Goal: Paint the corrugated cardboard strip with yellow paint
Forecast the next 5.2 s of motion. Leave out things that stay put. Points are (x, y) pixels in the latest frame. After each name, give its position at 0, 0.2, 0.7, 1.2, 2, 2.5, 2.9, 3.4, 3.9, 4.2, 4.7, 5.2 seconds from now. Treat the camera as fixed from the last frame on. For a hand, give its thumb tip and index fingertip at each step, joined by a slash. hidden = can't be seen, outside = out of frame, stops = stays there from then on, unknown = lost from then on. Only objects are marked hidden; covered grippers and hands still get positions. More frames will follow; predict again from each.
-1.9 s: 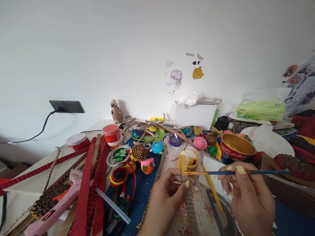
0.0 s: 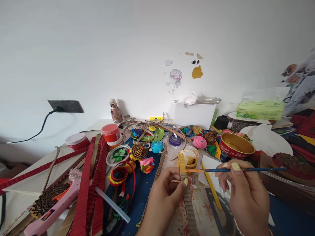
blue-handled paintbrush: (235, 170) (237, 170) (236, 170) (236, 171) (238, 172) (241, 174) (236, 173) (235, 172) (234, 171) (234, 171) (241, 173) (236, 174)
right hand: (234, 165)/(226, 168) (236, 164)/(229, 167) (235, 165)/(228, 169) (236, 167)/(227, 170) (237, 168)/(228, 171) (241, 170)/(231, 173) (236, 168)/(225, 172) (235, 169)/(224, 172) (232, 169)/(225, 165) (232, 170)/(225, 165) (236, 168)/(232, 166) (236, 171)/(228, 166)

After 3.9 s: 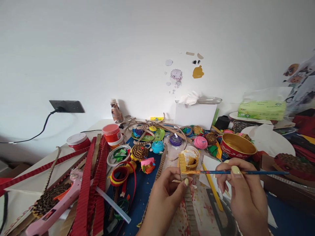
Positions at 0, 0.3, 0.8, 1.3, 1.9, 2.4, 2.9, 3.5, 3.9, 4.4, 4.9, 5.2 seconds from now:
blue-handled paintbrush: (236, 172) (236, 172) (243, 174) (239, 175) (236, 172) (238, 172) (239, 172) (239, 174) (239, 172) (239, 171) (245, 172) (239, 173)
left hand: (194, 179)/(185, 179) (192, 177)/(185, 177) (193, 178)/(185, 177) (193, 178)/(184, 176) (193, 178)/(185, 177) (193, 178)/(184, 177) (193, 179)/(185, 176) (193, 179)/(184, 176) (193, 178)/(184, 176) (192, 181)/(186, 170) stops
right hand: (234, 170)/(227, 166) (234, 171)/(227, 166) (238, 169)/(234, 167) (238, 172)/(230, 167) (236, 170)/(228, 166) (237, 169)/(230, 165) (236, 168)/(229, 165) (238, 172)/(230, 168) (236, 170)/(230, 166) (237, 168)/(230, 164) (242, 169)/(237, 168) (238, 169)/(231, 172)

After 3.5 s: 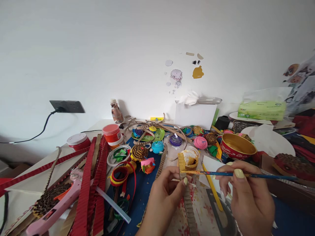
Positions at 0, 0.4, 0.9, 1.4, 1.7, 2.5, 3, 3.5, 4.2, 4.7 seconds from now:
blue-handled paintbrush: (239, 174) (238, 172) (238, 171) (245, 172) (239, 173) (235, 173) (236, 174) (239, 171) (231, 159) (220, 158)
left hand: (193, 178)/(183, 176) (193, 178)/(184, 176) (192, 181)/(186, 170) (193, 180)/(186, 169) (189, 180)/(185, 171) (191, 182)/(186, 172) (187, 180)/(185, 171) stops
right hand: (238, 172)/(230, 168) (236, 170)/(230, 166) (236, 168)/(230, 164) (242, 169)/(237, 168) (238, 169)/(230, 172) (232, 170)/(225, 170) (231, 170)/(224, 171) (234, 168)/(229, 168) (228, 156)/(222, 158) (216, 158)/(211, 157)

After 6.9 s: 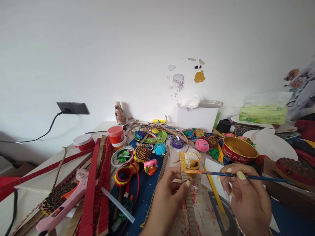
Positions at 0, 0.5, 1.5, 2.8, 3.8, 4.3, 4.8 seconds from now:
blue-handled paintbrush: (238, 176) (236, 177) (239, 176) (245, 173) (245, 176) (237, 177) (238, 177)
right hand: (237, 173)/(229, 175) (235, 176)/(227, 176) (238, 173)/(230, 174) (243, 171)/(236, 170) (243, 172)/(234, 172) (234, 174)/(224, 174) (237, 174)/(227, 174)

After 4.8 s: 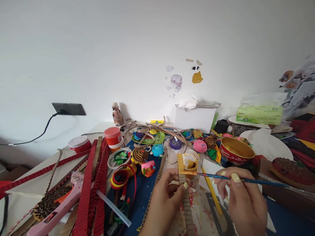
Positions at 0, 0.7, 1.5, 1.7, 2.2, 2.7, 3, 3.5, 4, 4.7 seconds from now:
blue-handled paintbrush: (235, 179) (238, 183) (235, 182) (234, 182) (233, 181) (233, 180) (233, 180) (235, 178) (234, 179) (229, 172)
right hand: (233, 176)/(224, 176) (236, 180)/(227, 181) (233, 180)/(223, 181) (232, 180)/(222, 180) (231, 178)/(220, 178) (232, 176)/(222, 178) (232, 175)/(222, 177) (233, 174)/(223, 177) (232, 175)/(222, 177) (231, 167)/(224, 171)

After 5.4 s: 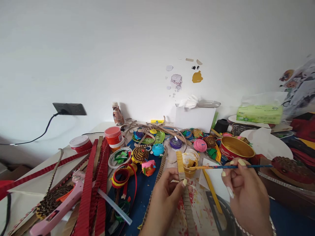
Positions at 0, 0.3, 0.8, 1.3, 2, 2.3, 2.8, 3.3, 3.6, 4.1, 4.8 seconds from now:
corrugated cardboard strip with yellow end: (186, 195) (185, 189) (187, 191) (185, 195) (180, 191) (178, 190) (182, 190) stops
blue-handled paintbrush: (230, 167) (225, 165) (223, 164) (224, 164) (224, 163) (224, 163) (223, 163) stops
left hand: (188, 179)/(183, 177) (186, 175)/(183, 181) (186, 180)/(187, 182) (185, 184)/(190, 184) (180, 174)/(179, 179) (180, 171)/(177, 174) (184, 174)/(186, 175) (184, 173)/(188, 176) (185, 174)/(187, 177) (186, 174)/(188, 178) (184, 174)/(185, 178)
right hand: (238, 159)/(232, 169) (235, 159)/(232, 167) (234, 159)/(231, 163) (234, 158)/(232, 164) (233, 159)/(231, 164) (232, 158)/(231, 163) (231, 158)/(231, 167) (229, 159)/(231, 169) stops

